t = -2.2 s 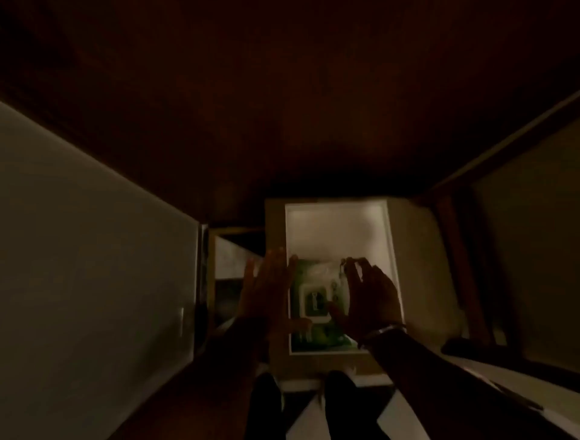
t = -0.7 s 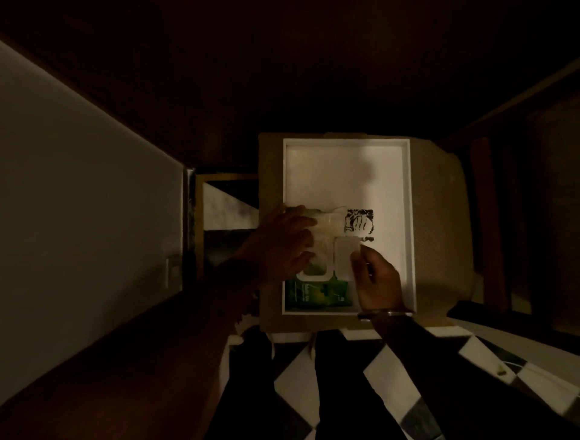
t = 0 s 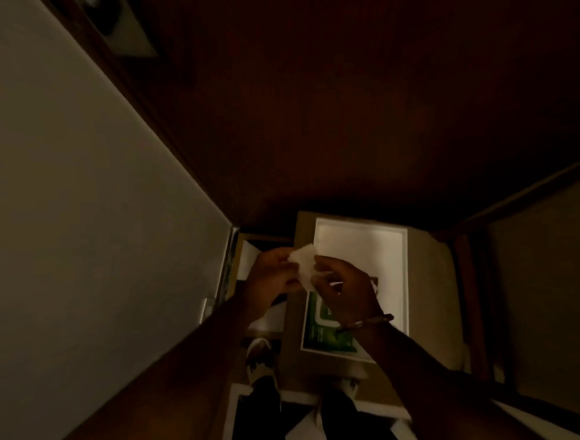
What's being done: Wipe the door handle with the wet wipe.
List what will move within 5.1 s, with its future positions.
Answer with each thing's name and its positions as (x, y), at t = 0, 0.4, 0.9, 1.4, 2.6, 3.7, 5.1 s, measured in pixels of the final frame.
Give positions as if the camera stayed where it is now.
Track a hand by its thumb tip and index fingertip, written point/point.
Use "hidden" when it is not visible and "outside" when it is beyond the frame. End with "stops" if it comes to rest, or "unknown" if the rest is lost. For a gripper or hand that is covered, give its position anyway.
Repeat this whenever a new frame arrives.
white wet wipe: (304, 266) (284, 177) (116, 73) (69, 10) outside outside outside
left hand: (295, 268)/(304, 256) (268, 150)/(286, 161) (21, 11)/(63, 25) outside/(40, 19) outside outside (153, 2)/outside
right hand: (314, 276)/(316, 258) (274, 174)/(282, 164) outside/(137, 25) outside unknown

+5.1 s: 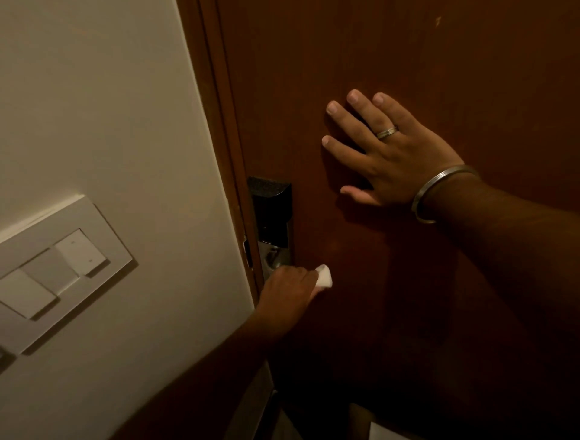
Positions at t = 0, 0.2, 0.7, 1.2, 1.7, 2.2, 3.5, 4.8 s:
white wet wipe: (322, 278) (285, 275) (312, 281) (276, 265) (278, 274) (279, 270) (276, 271) (318, 287)
left hand: (310, 293)/(310, 277) (278, 286)/(282, 275) (296, 296)/(305, 275) (276, 277)/(274, 264) (279, 274)/(281, 264) (282, 280)/(284, 267) (271, 280)/(281, 254) (305, 311)/(318, 288)

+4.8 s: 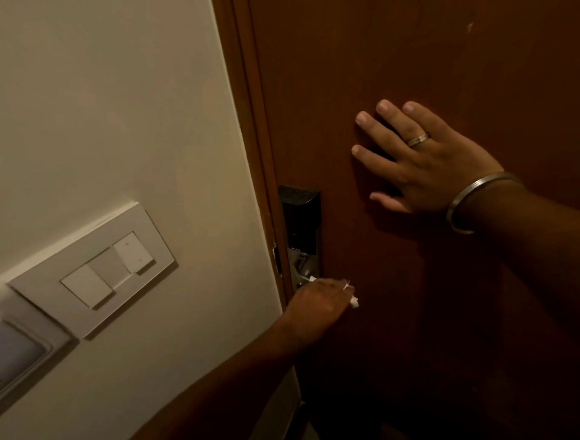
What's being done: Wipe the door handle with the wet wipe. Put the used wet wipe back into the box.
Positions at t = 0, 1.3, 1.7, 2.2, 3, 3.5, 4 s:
white wet wipe: (346, 295) (304, 278) (308, 286) (306, 271) outside outside outside
left hand: (334, 318)/(347, 296) (298, 279)/(310, 240) (345, 303)/(359, 252) (294, 284)/(311, 264) (427, 428)/(432, 428) outside outside
right hand: (370, 188)/(357, 131) (370, 188)/(357, 132) (371, 187)/(358, 131) (372, 190)/(360, 133) (482, 439)/(487, 425) outside outside

